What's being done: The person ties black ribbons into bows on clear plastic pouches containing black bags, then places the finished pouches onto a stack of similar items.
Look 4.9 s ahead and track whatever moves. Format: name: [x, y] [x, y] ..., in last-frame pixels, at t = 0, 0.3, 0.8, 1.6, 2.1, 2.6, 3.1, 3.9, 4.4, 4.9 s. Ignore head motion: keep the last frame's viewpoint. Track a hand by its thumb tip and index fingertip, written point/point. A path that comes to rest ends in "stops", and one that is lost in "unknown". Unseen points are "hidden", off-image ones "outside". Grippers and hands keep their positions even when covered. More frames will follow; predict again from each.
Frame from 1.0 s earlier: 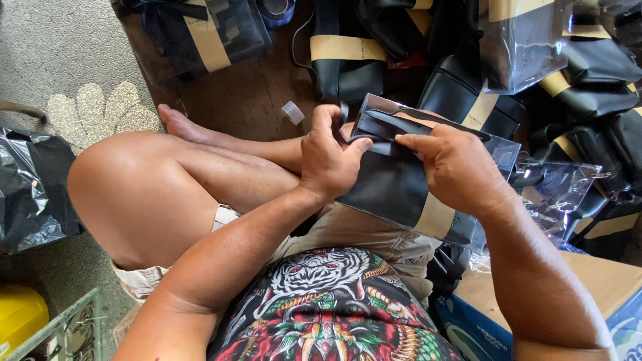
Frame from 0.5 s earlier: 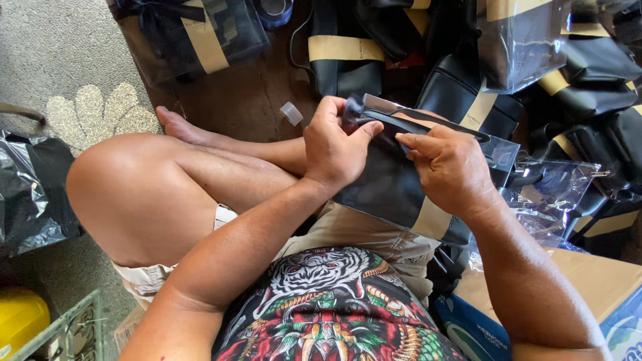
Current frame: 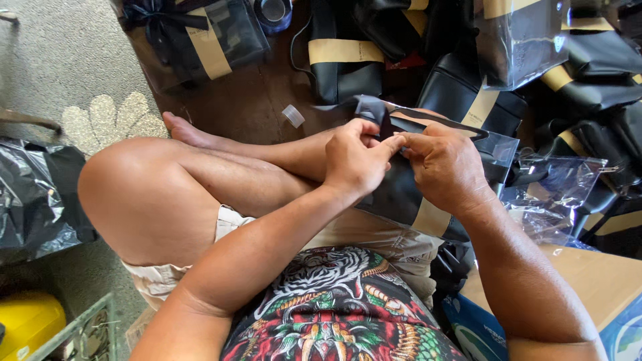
clear plastic pouch with black bag: [423, 170] [426, 172] [429, 168] [441, 171] [440, 171] [436, 172] [436, 172] [439, 173] [439, 173] [428, 174]
black ribbon: [386, 126] [392, 125] [399, 124] [412, 128] [406, 134] [396, 134] [400, 131] [402, 128] [402, 127] [395, 138]
left hand: [397, 134]/[377, 130] [390, 128]/[380, 135] [389, 133]/[388, 129] [403, 141]/[402, 128] [384, 119]/[392, 118] [333, 85]/[350, 93] [411, 154]/[396, 148] [398, 142]/[400, 140] [412, 136]/[395, 130] [393, 144]/[386, 142]
right hand: [411, 147]/[392, 135] [413, 147]/[393, 135] [415, 150]/[402, 142] [423, 152]/[411, 129] [420, 151]/[408, 130] [419, 152]/[407, 132] [418, 152]/[405, 133] [423, 143]/[406, 131] [426, 145]/[407, 137] [414, 163]/[399, 151]

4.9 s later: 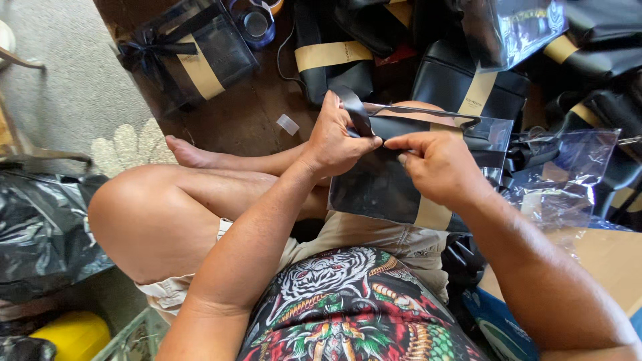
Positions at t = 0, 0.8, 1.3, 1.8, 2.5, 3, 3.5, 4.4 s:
clear plastic pouch with black bag: [419, 167] [407, 169] [404, 169] [402, 172] [419, 164] [380, 94] [404, 174] [411, 182]
black ribbon: [381, 134] [371, 139] [368, 146] [363, 148] [357, 150] [285, 105] [309, 118] [360, 153]
left hand: [379, 141]/[372, 140] [368, 133]/[362, 130] [366, 136]/[358, 136] [355, 137]/[350, 136] [361, 140]/[356, 136] [274, 87]/[264, 86] [280, 117]/[280, 113] [376, 156]/[364, 162]
right hand: [404, 157]/[388, 147] [375, 154]/[371, 134] [368, 167]/[367, 143] [365, 186]/[364, 161] [381, 246]/[382, 228] [383, 249]/[387, 245] [408, 172]/[407, 170] [359, 10]/[358, 17]

